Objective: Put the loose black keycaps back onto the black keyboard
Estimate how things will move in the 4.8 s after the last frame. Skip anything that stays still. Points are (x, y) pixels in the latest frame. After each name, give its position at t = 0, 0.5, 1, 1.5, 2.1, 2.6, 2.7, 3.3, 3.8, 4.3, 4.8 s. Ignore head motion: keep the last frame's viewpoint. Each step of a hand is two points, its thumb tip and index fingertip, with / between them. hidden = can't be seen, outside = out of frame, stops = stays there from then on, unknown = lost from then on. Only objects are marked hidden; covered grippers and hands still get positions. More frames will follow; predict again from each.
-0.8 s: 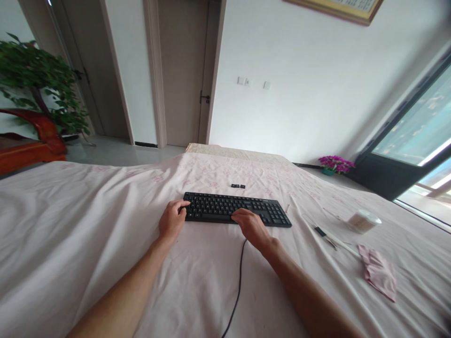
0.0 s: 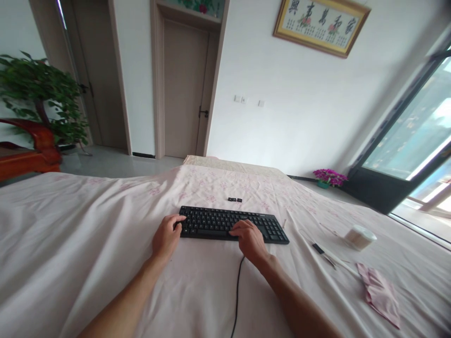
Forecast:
black keycap: (230, 199) (230, 199) (228, 197) (228, 209) hidden hidden hidden hidden hidden hidden hidden
right hand: (241, 231)/(229, 233) (235, 199)/(233, 198) (232, 196)/(231, 198) (231, 211)/(228, 209) (240, 235)/(235, 233) stops

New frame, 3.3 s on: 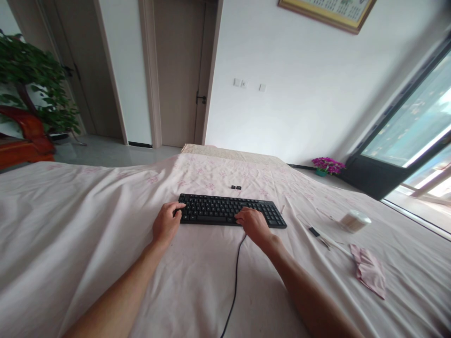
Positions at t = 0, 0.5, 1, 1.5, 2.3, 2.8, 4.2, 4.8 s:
right hand: (239, 220)/(236, 220) (240, 220)/(237, 221) (241, 220)/(237, 219) (239, 220)/(235, 220) (239, 220)/(235, 219) (241, 221)/(239, 227) (234, 185)/(231, 187) (229, 192)/(226, 191)

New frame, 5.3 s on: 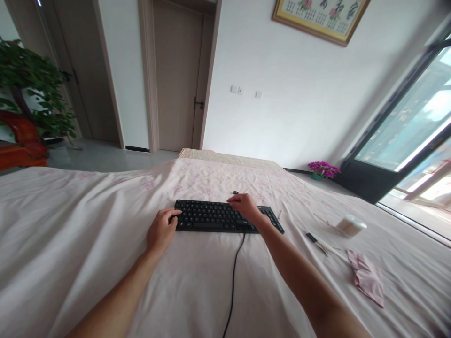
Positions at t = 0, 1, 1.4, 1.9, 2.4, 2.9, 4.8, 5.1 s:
right hand: (232, 204)/(228, 203) (235, 227)/(230, 220) (244, 229)/(239, 226) (244, 229)/(236, 231) (243, 227)/(237, 231) (247, 231)/(237, 232) unknown

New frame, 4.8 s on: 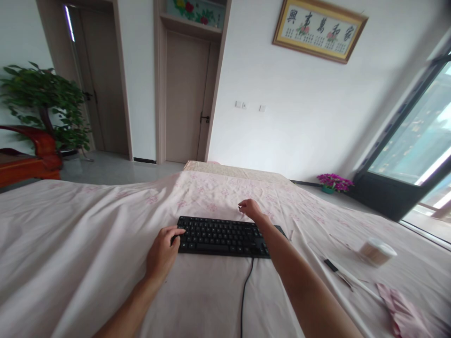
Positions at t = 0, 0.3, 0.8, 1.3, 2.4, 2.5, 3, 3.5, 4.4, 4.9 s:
black keycap: hidden (241, 211) (257, 243) (256, 253) (257, 251) (257, 252) hidden hidden hidden hidden

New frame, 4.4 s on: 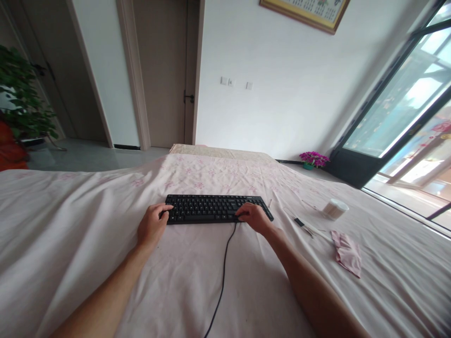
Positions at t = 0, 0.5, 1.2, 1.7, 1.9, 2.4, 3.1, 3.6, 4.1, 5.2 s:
black wired keyboard: (217, 208) (217, 208) (217, 208) (217, 208) (217, 208) (217, 208) (217, 208) (220, 207) (228, 199) (234, 190)
left hand: (166, 212)/(172, 207) (166, 212)/(172, 207) (166, 212)/(172, 207) (166, 212)/(172, 207) (166, 212)/(172, 207) (166, 212)/(172, 208) (167, 211)/(168, 204) (180, 215)/(174, 203) (192, 207)/(187, 192) (178, 175)/(185, 174)
right hand: (241, 218)/(236, 216) (242, 217)/(236, 217) (242, 216)/(236, 215) (242, 216)/(236, 216) (240, 216)/(234, 217) (245, 218)/(233, 219) (269, 208)/(261, 200) (269, 207)/(270, 203) (266, 203)/(270, 196) (284, 197)/(283, 190)

